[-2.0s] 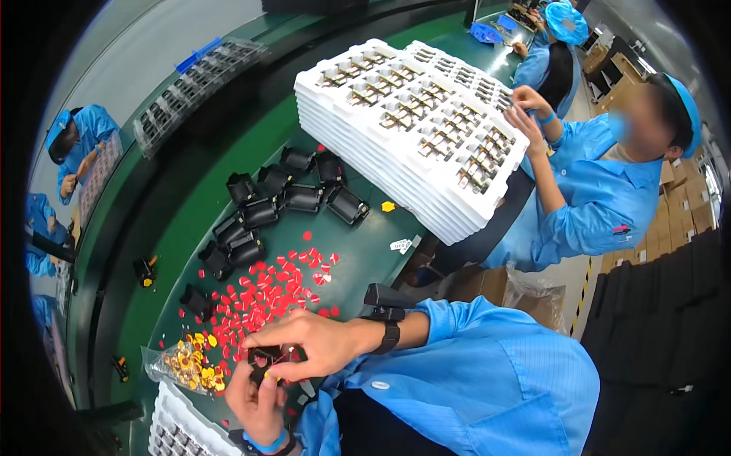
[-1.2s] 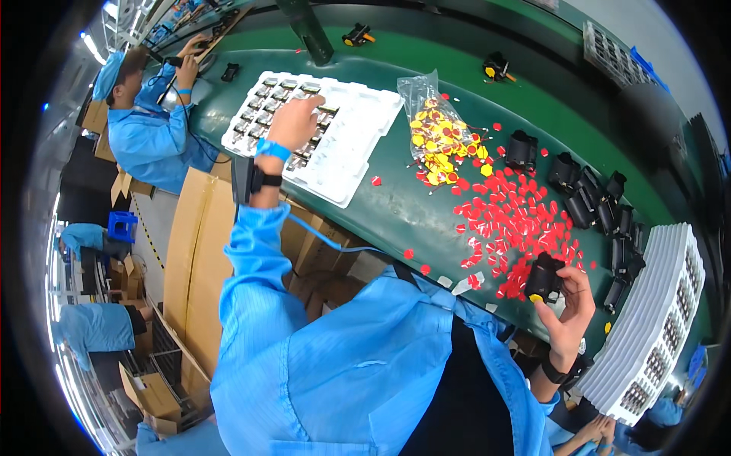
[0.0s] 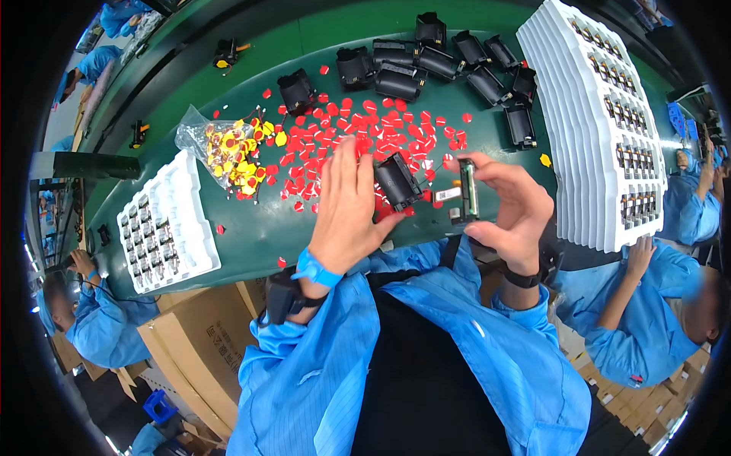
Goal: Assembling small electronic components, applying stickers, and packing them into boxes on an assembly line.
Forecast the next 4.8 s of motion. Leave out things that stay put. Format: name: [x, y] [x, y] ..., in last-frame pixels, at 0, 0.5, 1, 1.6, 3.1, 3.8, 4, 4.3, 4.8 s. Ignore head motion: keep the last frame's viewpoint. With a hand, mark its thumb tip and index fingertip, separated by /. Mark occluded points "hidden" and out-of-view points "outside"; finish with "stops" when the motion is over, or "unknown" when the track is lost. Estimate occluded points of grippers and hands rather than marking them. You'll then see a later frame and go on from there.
black plastic housing with yellow tab: [397, 182] [404, 216] [388, 229] [396, 244] [391, 236] [380, 234] [366, 234] outside [235, 41]
small circuit board module: [467, 190] [440, 208] [423, 223] [418, 235] [421, 214] [402, 204] [399, 203] hidden hidden
bag of yellow wired parts: [228, 148] [228, 148] [228, 148] [228, 148] [228, 148] [228, 148] [228, 148] [228, 148] [212, 145]
left hand: [391, 210]/[372, 152] [384, 249]/[395, 180] [371, 261]/[377, 189] [386, 272]/[380, 209] [395, 224]/[388, 197] [383, 222]/[380, 194] [388, 223]/[376, 184] [272, 207]/[256, 188] [241, 163]/[232, 138]
right hand: [459, 230]/[476, 172] [447, 251]/[449, 188] [434, 270]/[423, 203] [427, 273]/[419, 225] [420, 226]/[423, 225] [404, 221]/[419, 225] [400, 208]/[420, 214] outside [333, 4]/[347, 3]

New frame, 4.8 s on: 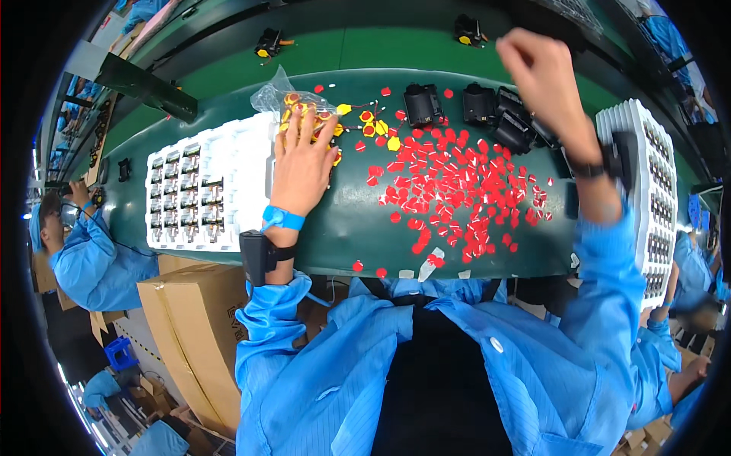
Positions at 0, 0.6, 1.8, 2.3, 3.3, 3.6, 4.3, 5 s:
black plastic housing: [423, 105] [423, 105] [399, 74] [394, 78] stops
pile of red sticker backings: [459, 188] [459, 188] [464, 182] [457, 188] [467, 201] [484, 199] [477, 194] [469, 194]
left hand: [332, 147]/[333, 118] [354, 121]/[359, 111] [471, 219]/[459, 165] [427, 133]/[400, 97] [359, 229]/[324, 198] [463, 224]/[429, 180] [375, 218]/[328, 195] [461, 184]/[448, 146]
right hand: [502, 45]/[507, 48] [399, 143]/[402, 141] [418, 57]/[418, 51] [426, 81]/[426, 73] [429, 195]/[425, 169] [527, 234]/[524, 213] [504, 209]/[532, 179] [490, 218]/[496, 197]

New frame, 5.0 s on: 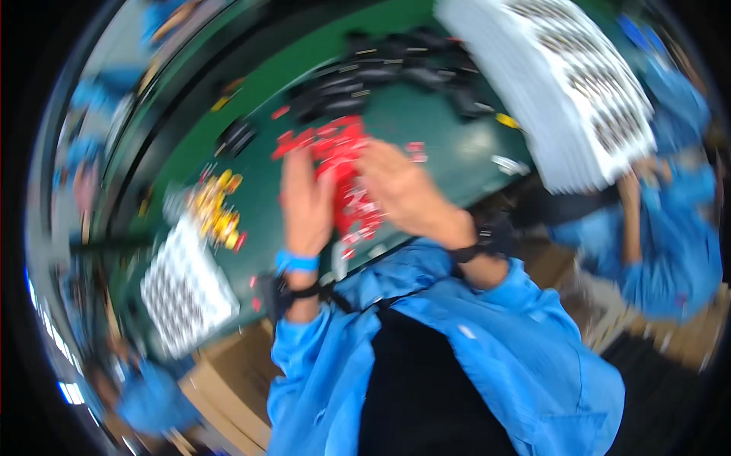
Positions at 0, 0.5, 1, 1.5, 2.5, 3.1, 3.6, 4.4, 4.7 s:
pile of red sticker backings: [340, 177] [350, 172] [350, 172] [350, 172] [350, 172] [350, 172] [359, 170] [456, 204] [456, 204]
open cardboard box: hidden hidden hidden hidden [473, 215] [484, 235] [496, 239] [504, 235] [502, 235]
left hand: [329, 174]/[305, 150] [311, 164]/[292, 141] [293, 193]/[274, 174] [295, 207]/[278, 190] [305, 203]/[291, 192] [305, 194]/[290, 185] [348, 168]/[315, 149] [477, 227]/[471, 209] [471, 217]/[464, 215]
right hand: [367, 185]/[360, 164] [491, 196]/[490, 199] [501, 194]/[501, 202] [435, 202]/[439, 207] [475, 219]/[474, 198] [512, 248]/[510, 211] [532, 259]/[525, 217] stops

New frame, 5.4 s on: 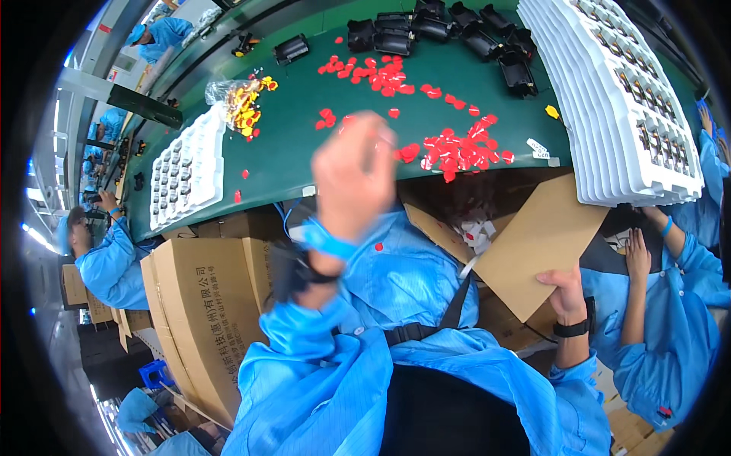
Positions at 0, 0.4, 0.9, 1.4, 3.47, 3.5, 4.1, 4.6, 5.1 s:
pile of red sticker backings: [459, 148] [445, 149] [446, 147] [448, 148] [384, 136] [384, 136] [384, 136] [407, 113] [436, 117]
left hand: [393, 138]/[384, 125] [363, 81]/[337, 56] [409, 83]/[389, 52] [499, 198]/[498, 140] [275, 179]/[239, 183] [284, 172]/[245, 177] [322, 162]/[272, 148] [503, 202]/[466, 141] [273, 147]/[246, 143]

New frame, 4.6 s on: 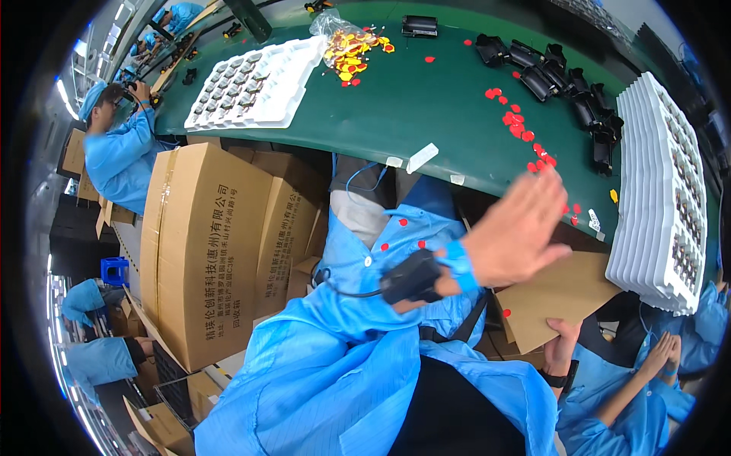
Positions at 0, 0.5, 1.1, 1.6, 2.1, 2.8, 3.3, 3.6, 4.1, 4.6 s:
pile of red sticker backings: [528, 142] [534, 156] [534, 156] [534, 156] [536, 169] [539, 166] [546, 168] [536, 164] [534, 156] [548, 189]
left hand: [566, 253]/[560, 190] [373, 104]/[345, 85] [489, 111]/[462, 73] [488, 63]/[459, 37] [530, 111]/[508, 74] [519, 122]/[502, 81] [525, 145]/[509, 98] [528, 156]/[494, 112] [511, 159]/[473, 117] [558, 183]/[547, 136]

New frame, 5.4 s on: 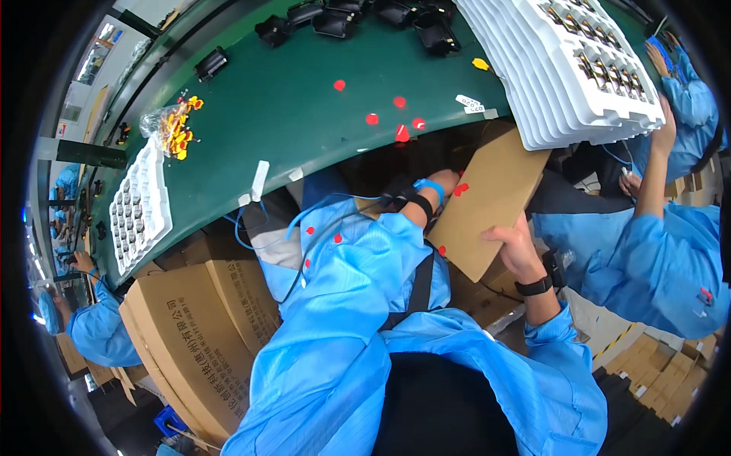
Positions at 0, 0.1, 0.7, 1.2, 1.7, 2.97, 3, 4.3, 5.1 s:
open cardboard box: [468, 196] [468, 197] [465, 199] [461, 199] [467, 197] [471, 204] [472, 201] [479, 202] [440, 187]
left hand: [453, 182]/[451, 187] [451, 176]/[446, 179] [463, 176]/[459, 184] [369, 85]/[329, 66] [453, 176]/[451, 179] [458, 185]/[448, 177] [445, 186]/[433, 183] [482, 170]/[476, 166] [319, 261]/[310, 264]
right hand: [488, 236]/[485, 200] [488, 237]/[486, 200] [492, 232]/[492, 194] [493, 235]/[490, 195] [491, 231]/[491, 195] [488, 237]/[487, 200] [488, 239]/[486, 203] [496, 232]/[497, 196] [479, 195]/[477, 172]

